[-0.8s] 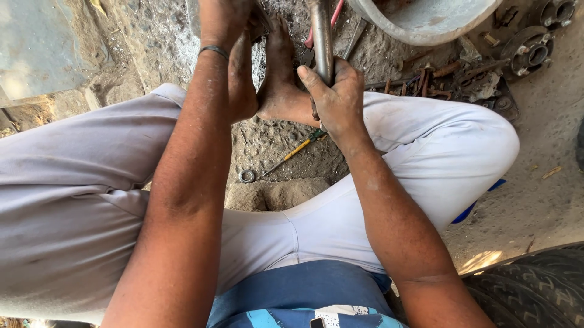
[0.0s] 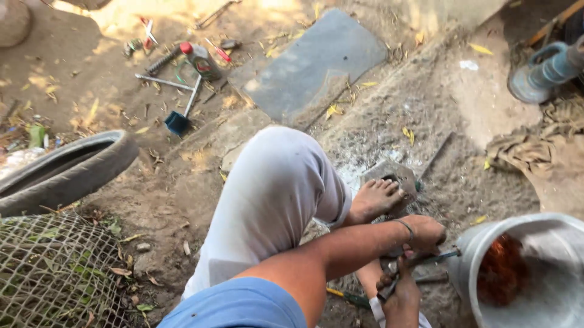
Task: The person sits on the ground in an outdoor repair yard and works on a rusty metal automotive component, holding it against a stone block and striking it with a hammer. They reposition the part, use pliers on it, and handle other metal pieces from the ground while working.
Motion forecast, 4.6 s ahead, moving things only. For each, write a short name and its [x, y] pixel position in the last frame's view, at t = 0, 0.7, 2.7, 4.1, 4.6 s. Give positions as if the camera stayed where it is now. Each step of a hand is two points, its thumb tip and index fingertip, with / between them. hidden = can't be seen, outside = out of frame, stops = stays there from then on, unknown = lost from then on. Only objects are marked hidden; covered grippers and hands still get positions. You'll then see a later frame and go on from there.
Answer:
metal-handled hammer: [389, 282] [408, 282] [406, 277] stops
blue chisel: [433, 259] [398, 264] stops
rusty metal automotive housing: [391, 180] [395, 186] [392, 198] [390, 191] [391, 191]
left hand: [441, 255]/[435, 244] [401, 210]/[402, 189] [402, 184]/[404, 179] [399, 206]/[394, 202] [399, 212]/[401, 198]
right hand: [402, 259]/[398, 268] [398, 274]/[394, 281] [391, 270]/[386, 273] stops

